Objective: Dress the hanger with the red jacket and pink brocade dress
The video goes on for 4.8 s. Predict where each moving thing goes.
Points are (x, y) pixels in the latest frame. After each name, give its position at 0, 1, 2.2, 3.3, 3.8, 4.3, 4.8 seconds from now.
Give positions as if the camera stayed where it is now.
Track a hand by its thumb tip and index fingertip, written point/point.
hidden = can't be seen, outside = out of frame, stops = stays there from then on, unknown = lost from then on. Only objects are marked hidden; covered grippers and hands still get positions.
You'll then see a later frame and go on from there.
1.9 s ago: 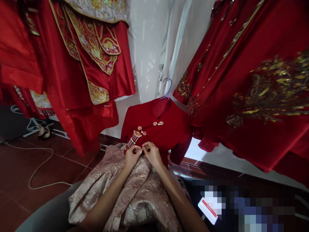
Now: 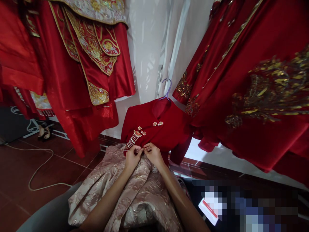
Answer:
left hand: (143, 150)/(142, 149) (143, 150)/(143, 148) (143, 130)/(143, 130) (163, 124)/(161, 122) (164, 125)/(162, 124) (161, 127)/(161, 126) (162, 124)/(162, 126)
right hand: (146, 150)/(144, 148) (146, 150)/(145, 148) (154, 150)/(153, 149) (155, 156)/(154, 154) (155, 156)/(154, 154) (155, 156)/(154, 154) (157, 141)/(157, 138)

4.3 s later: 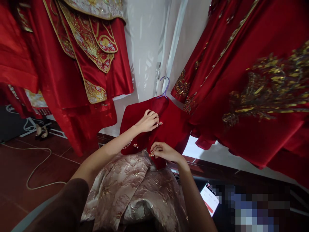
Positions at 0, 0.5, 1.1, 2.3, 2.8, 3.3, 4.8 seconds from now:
red velvet jacket: (157, 130) (157, 128) (161, 130) (119, 138) stops
pink brocade dress: (137, 189) (137, 189) (137, 189) (134, 173) (136, 174) (137, 173) (134, 178)
left hand: (158, 126)/(159, 124) (159, 123)/(160, 124) (136, 118)/(138, 105) unknown
right hand: (152, 154)/(152, 152) (155, 139)/(155, 136) (149, 120)/(163, 116) (184, 114)/(185, 115) (186, 114)/(186, 114) (193, 117)/(194, 116) (200, 129)/(200, 130)

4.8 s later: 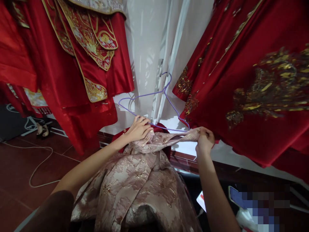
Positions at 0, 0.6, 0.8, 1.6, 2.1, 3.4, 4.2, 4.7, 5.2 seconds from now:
red velvet jacket: (122, 137) (122, 137) (122, 137) (122, 137) (122, 137) (122, 137) (150, 110) (146, 117) (150, 115)
pink brocade dress: (138, 179) (138, 179) (138, 180) (138, 180) (138, 177) (136, 175) (141, 175) (144, 175) (138, 181)
left hand: (152, 129)/(150, 130) (150, 128)/(149, 128) (150, 128)/(149, 129) (151, 128)/(150, 128) (164, 128)/(163, 132) (131, 114)/(131, 115) (151, 89)/(148, 93) (149, 103)/(147, 106) (143, 105)/(141, 104)
right hand: (203, 128)/(203, 128) (203, 129)/(203, 129) (201, 123)/(202, 123) (199, 120)/(199, 120) (188, 108)/(189, 108) (188, 108)/(188, 109) (187, 109)/(186, 110) (170, 109)/(174, 109) (170, 106)/(172, 106)

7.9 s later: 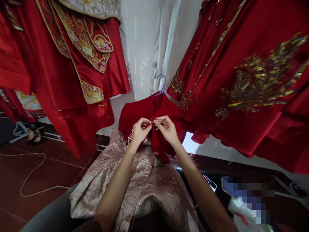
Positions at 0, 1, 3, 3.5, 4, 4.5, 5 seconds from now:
left hand: (152, 125)/(151, 123) (155, 128)/(155, 126) (146, 137)/(145, 136) (150, 136)/(153, 136) (141, 131)/(135, 126) (136, 127)/(137, 127) (138, 128)/(139, 127)
right hand: (156, 124)/(157, 121) (157, 126)/(156, 119) (149, 142)/(150, 136) (148, 139)/(151, 131) (151, 141)/(154, 135) (145, 137)/(148, 130) (139, 128)/(142, 126)

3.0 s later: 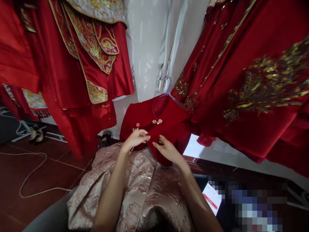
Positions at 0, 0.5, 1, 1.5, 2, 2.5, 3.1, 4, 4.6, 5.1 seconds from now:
left hand: (151, 138)/(149, 137) (156, 136)/(158, 137) (145, 131)/(139, 126) (140, 127)/(141, 127) (142, 128)/(143, 127) (140, 130)/(142, 126) (141, 129)/(141, 128) (145, 145)/(141, 140) (149, 147)/(150, 138) (146, 146)/(141, 130)
right hand: (154, 143)/(154, 137) (153, 139)/(156, 132) (157, 141)/(158, 135) (151, 136)/(153, 130) (143, 128)/(146, 126) (144, 127)/(145, 126) (142, 136)/(145, 127) (149, 149)/(148, 136) (149, 147)/(149, 136) (150, 147)/(151, 140)

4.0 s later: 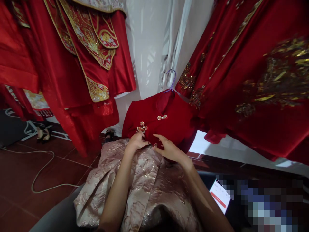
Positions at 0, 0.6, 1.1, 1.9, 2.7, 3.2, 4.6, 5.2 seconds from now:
left hand: (149, 143)/(145, 139) (154, 145)/(155, 137) (150, 145)/(145, 128) (139, 133)/(139, 130) (141, 143)/(139, 140) (142, 145)/(143, 142) (141, 143)/(143, 141) (144, 145)/(144, 145)
right hand: (154, 148)/(153, 135) (154, 146)/(154, 134) (154, 146)/(155, 138) (162, 142)/(163, 138) (157, 147)/(158, 141) (157, 149)/(158, 145) (155, 146)/(154, 145) (148, 142)/(144, 139)

